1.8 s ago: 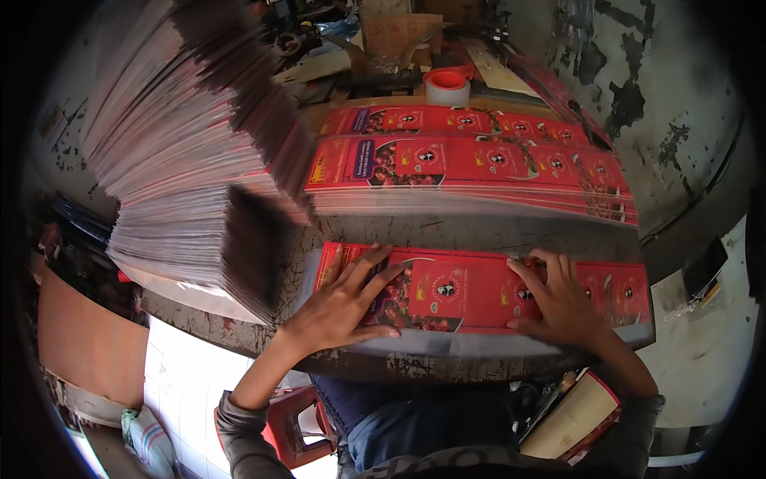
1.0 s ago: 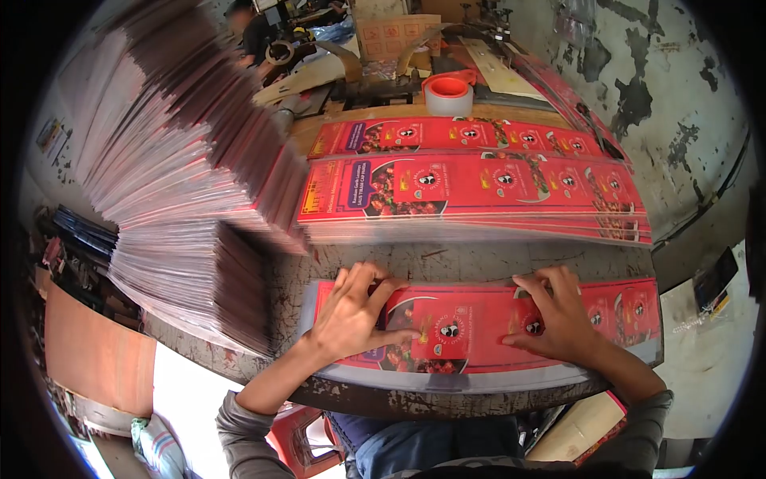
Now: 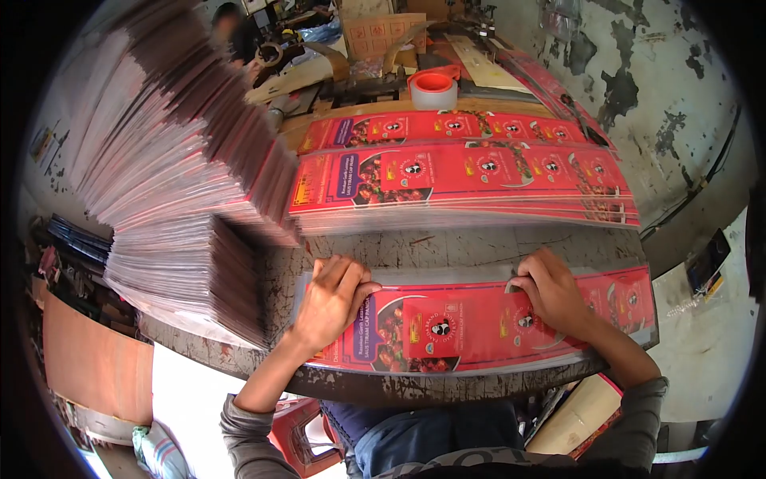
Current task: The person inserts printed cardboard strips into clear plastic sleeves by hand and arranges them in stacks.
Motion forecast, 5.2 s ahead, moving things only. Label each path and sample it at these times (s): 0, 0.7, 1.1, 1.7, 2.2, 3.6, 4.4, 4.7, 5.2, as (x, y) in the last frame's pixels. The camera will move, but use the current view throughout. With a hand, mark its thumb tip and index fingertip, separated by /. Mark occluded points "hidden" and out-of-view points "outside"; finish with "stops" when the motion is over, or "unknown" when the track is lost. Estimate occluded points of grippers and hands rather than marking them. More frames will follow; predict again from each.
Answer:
red printed strip in clear sleeve: (478, 326) (477, 167) (449, 182) stops
red printed cardboard strip: (433, 127) (433, 127) (433, 127) (432, 124) (441, 94) (483, 140) (481, 254) (474, 255) (474, 257)
clear plastic sleeve: hidden (454, 320) (454, 320) (454, 320) (454, 320) (463, 329) (445, 336) (433, 334) (431, 336)
left hand: (375, 288)/(362, 282) (338, 262)/(317, 227) (352, 261)/(334, 218) (353, 256)/(339, 208) (345, 256)/(335, 212) (363, 295)/(362, 287) (312, 287)/(305, 285) (308, 272)/(308, 272) (299, 267)/(302, 267)
right hand: (515, 282)/(526, 278) (514, 121)/(522, 121) (479, 133)/(484, 137) (458, 141)/(470, 109) (479, 94)/(484, 75) (485, 96)/(491, 70) (541, 245)/(546, 226) (536, 244)/(540, 227) (534, 248)/(542, 233)

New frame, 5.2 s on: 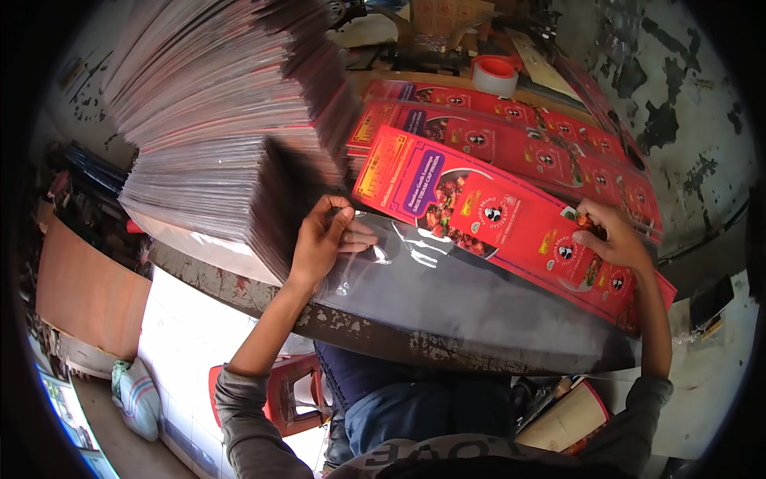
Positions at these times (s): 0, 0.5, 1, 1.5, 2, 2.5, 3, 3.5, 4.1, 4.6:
red printed cardboard strip: (522, 230) (520, 237) (524, 235) (523, 239) (521, 240) (518, 248) (521, 250) (535, 239) stops
left hand: (348, 206)/(349, 207) (350, 208)/(349, 200) (345, 206)/(356, 203) (343, 204)/(354, 206) (345, 207)/(357, 207) (348, 206)/(359, 208) (348, 211)/(357, 210) (365, 231)/(356, 195) (362, 222)/(354, 203) (361, 222)/(351, 207)
right hand: (574, 235)/(583, 223) (571, 244)/(580, 228) (577, 245)/(588, 231) (575, 251)/(586, 234) (570, 250)/(575, 227) (501, 231)/(516, 203) (503, 234)/(516, 191) (514, 224)/(525, 178) (522, 222)/(532, 176) (521, 225)/(530, 178)

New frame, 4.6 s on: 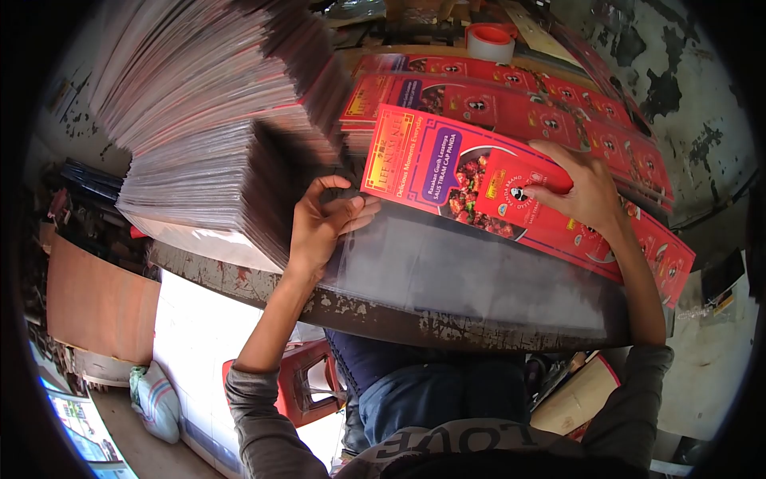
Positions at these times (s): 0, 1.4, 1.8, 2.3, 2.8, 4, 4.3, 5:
red printed cardboard strip: (546, 206) (545, 209) (545, 209) (546, 210) (537, 229) (524, 246) (524, 247) (523, 269)
clear plastic sleeve: (481, 275) (484, 277) (482, 277) (481, 276) (487, 282) (511, 274) (513, 274) (518, 265)
left hand: (359, 198)/(348, 184) (357, 201)/(346, 202) (358, 199)/(350, 199) (356, 199)/(350, 195) (354, 198)/(348, 193) (407, 251)/(391, 192) (410, 256)/(399, 196) (401, 248)/(399, 212)
right hand: (529, 192)/(536, 143) (527, 196)/(533, 147) (532, 200)/(534, 149) (529, 199)/(537, 150) (522, 226)/(521, 176) (577, 279)/(596, 212) (576, 277)/(595, 209) (574, 272)/(596, 234)

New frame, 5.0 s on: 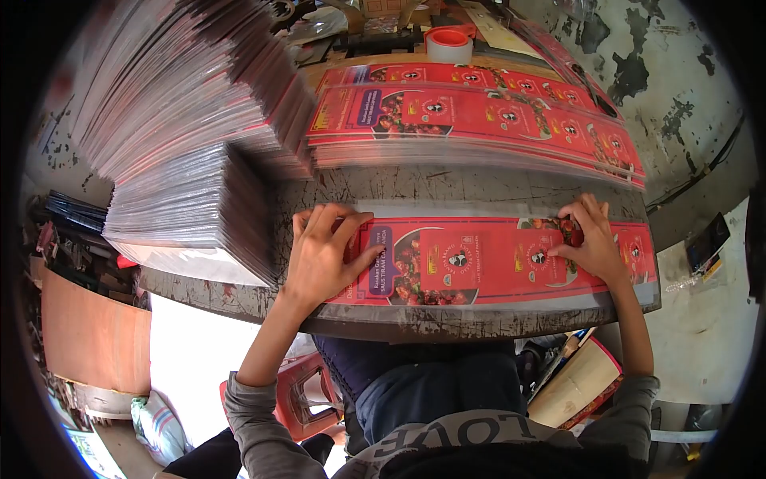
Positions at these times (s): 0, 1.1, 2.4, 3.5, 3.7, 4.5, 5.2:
red printed cardboard strip: (493, 259) (494, 262) (497, 262) (494, 277) (495, 277) (508, 148) (470, 110)
clear plastic sleeve: (488, 255) (489, 256) (492, 256) (491, 274) (493, 275) (506, 145) (470, 108)
left hand: (373, 251)/(367, 217) (373, 247)/(364, 219) (376, 252)/(362, 219) (367, 237)/(357, 233) (365, 235)/(352, 233) (342, 135)/(309, 93) (376, 177)/(365, 130)
right hand: (547, 257)/(565, 217) (548, 247)/(575, 227) (551, 241)/(575, 233) (558, 235)/(569, 231) (569, 235)/(580, 233) (608, 105)/(607, 103) (542, 85)/(547, 89)

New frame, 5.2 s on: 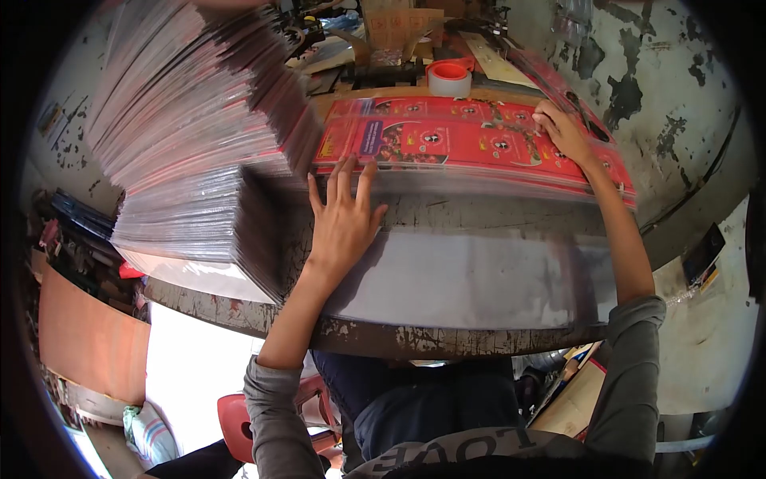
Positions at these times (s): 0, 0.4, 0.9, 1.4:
left hand: (379, 205)/(371, 161) (373, 208)/(366, 162) (351, 184)/(362, 153) (348, 179)/(356, 153)
right hand: (535, 115)/(539, 119) (513, 116)/(525, 108) (507, 126)/(515, 96) (507, 123)/(508, 95)

